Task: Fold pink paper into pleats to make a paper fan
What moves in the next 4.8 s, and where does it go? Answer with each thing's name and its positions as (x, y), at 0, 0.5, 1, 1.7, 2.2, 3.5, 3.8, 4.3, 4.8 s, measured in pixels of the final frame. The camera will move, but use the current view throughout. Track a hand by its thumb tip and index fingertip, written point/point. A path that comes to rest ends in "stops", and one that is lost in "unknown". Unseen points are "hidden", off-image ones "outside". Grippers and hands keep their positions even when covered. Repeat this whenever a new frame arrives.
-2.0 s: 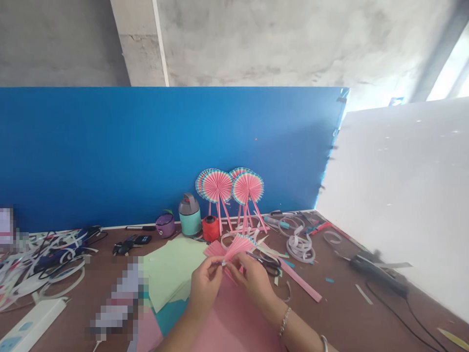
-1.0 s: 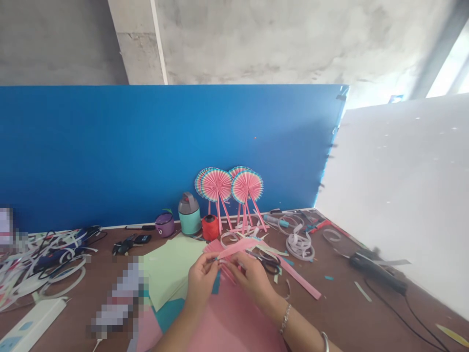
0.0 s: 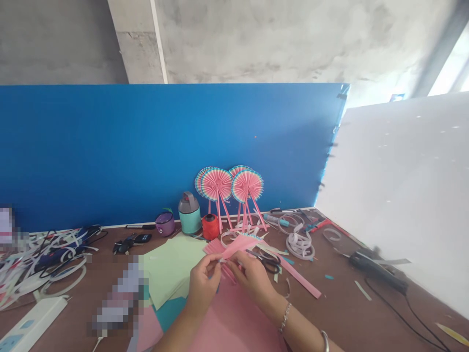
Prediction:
pleated pink paper with teal edge: (238, 245) (222, 236) (234, 245) (232, 261) (232, 262) (232, 262) (233, 262) (233, 262) (232, 259)
left hand: (221, 265)/(223, 258) (208, 254)/(208, 249) (216, 259)/(217, 252) (222, 267)/(223, 258) (222, 270)/(225, 261) (223, 270)/(226, 261) (225, 270)/(226, 261) (227, 266)/(227, 262) (224, 262)/(224, 261)

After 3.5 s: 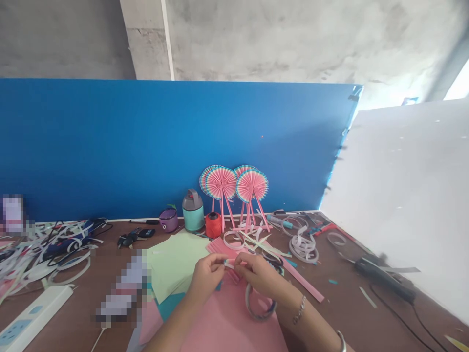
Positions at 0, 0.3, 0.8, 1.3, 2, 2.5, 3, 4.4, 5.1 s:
pleated pink paper with teal edge: (235, 261) (236, 261) (236, 261) (235, 258) (234, 250) (232, 245) (231, 242) stops
roll of white double-sided tape: (261, 299) (261, 300) (261, 300) (260, 297) (255, 291) (257, 265) (260, 251) (259, 244) (261, 244)
left hand: (225, 269)/(228, 260) (227, 268)/(229, 260) (230, 264)/(230, 261) (227, 260)/(227, 259) (219, 254)/(220, 251) (213, 250)/(214, 247) stops
right hand: (238, 268)/(237, 273) (239, 268)/(238, 273) (238, 266)/(239, 273) (235, 265)/(234, 270) (238, 264)/(235, 250) (249, 253)/(247, 257) (257, 247)/(253, 248) (261, 242)/(256, 241) (263, 241)/(258, 243)

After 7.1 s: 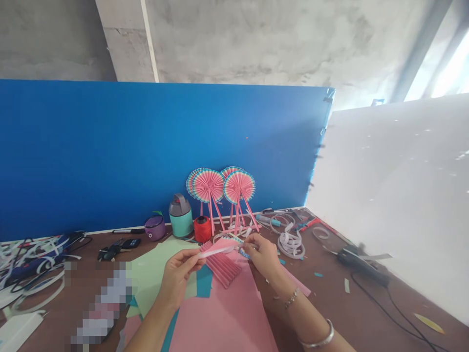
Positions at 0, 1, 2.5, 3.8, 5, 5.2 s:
pleated pink paper with teal edge: (221, 247) (218, 244) (221, 244) (221, 247) (220, 269) (217, 263)
roll of white double-sided tape: (250, 250) (248, 247) (246, 252) (258, 247) (270, 245) (270, 245)
left hand: (199, 256)/(198, 253) (192, 250)/(191, 247) (202, 254)/(200, 251) (200, 253)/(194, 241) (208, 255)/(209, 257) (198, 250)/(199, 249)
right hand: (248, 246)/(246, 248) (245, 247)/(239, 245) (246, 242)/(242, 247) (260, 237)/(251, 228) (227, 273)/(229, 279) (230, 273)/(229, 275)

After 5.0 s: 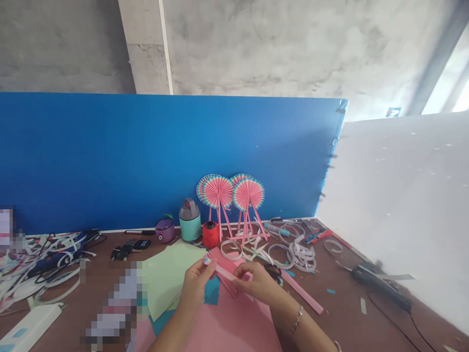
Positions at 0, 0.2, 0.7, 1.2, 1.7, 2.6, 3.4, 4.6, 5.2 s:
pleated pink paper with teal edge: (229, 276) (225, 270) (223, 263) (226, 257) (226, 249) (232, 267) stops
left hand: (217, 261)/(218, 263) (207, 255)/(208, 254) (201, 252)/(204, 252) (206, 255)/(207, 256) (211, 258)/(210, 264) (227, 269)/(228, 277) (228, 271)/(228, 275) (229, 269)/(229, 276) (230, 272)/(232, 279)
right hand: (235, 281)/(237, 287) (238, 281)/(237, 283) (240, 271)/(241, 274) (252, 257)/(244, 251) (240, 276)/(233, 276) (232, 274)/(229, 280) (232, 272)/(233, 281) stops

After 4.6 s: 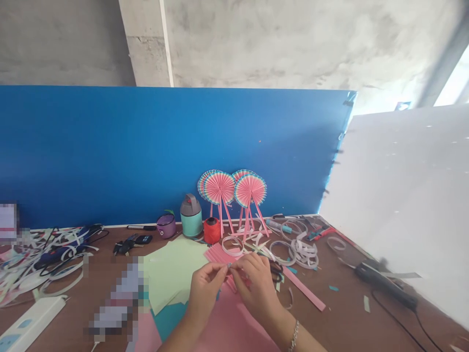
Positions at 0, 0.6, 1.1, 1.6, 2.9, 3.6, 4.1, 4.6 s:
pleated pink paper with teal edge: (233, 265) (234, 266) (233, 266) (233, 267) (205, 236) stops
pleated pink paper sheet: (225, 266) (225, 266) (225, 266) (225, 266) (225, 266) (227, 262) (228, 265) (227, 275)
left hand: (230, 266)/(231, 273) (232, 269)/(233, 276) (232, 269)/(233, 275) (231, 270)/(233, 276) (179, 246)/(179, 242) stops
right hand: (236, 268)/(233, 275) (235, 266)/(233, 277) (235, 267)/(234, 279) (236, 268)/(234, 278) (295, 236)/(297, 233) (247, 279)/(236, 257) (245, 276)/(235, 264) (245, 290)/(234, 268)

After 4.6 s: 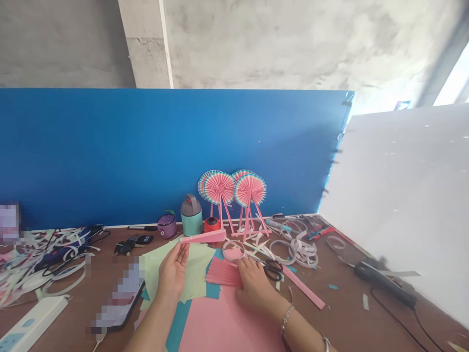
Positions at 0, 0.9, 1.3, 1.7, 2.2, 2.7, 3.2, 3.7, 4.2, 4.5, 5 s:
pleated pink paper with teal edge: (204, 237) (216, 242) (227, 250) (223, 248) (223, 248) (223, 248) (224, 248) (226, 250) (231, 254) stops
left hand: (180, 247)/(180, 243) (191, 245)/(191, 246) (203, 249)/(205, 251) (199, 248)/(201, 249) (199, 247)/(200, 248) (198, 247)/(200, 249) (199, 247)/(201, 249) (202, 248)/(204, 250) (206, 251)/(208, 253) (212, 256)/(214, 258) (217, 262)/(221, 261)
right hand: (245, 289)/(234, 267) (230, 284)/(219, 276) (227, 294)/(221, 259) (231, 300)/(220, 271) (241, 291)/(221, 274) (229, 286)/(221, 265) (237, 282)/(225, 263) (227, 284)/(217, 267) (231, 280)/(220, 272) (233, 272)/(229, 278) (236, 269)/(229, 269)

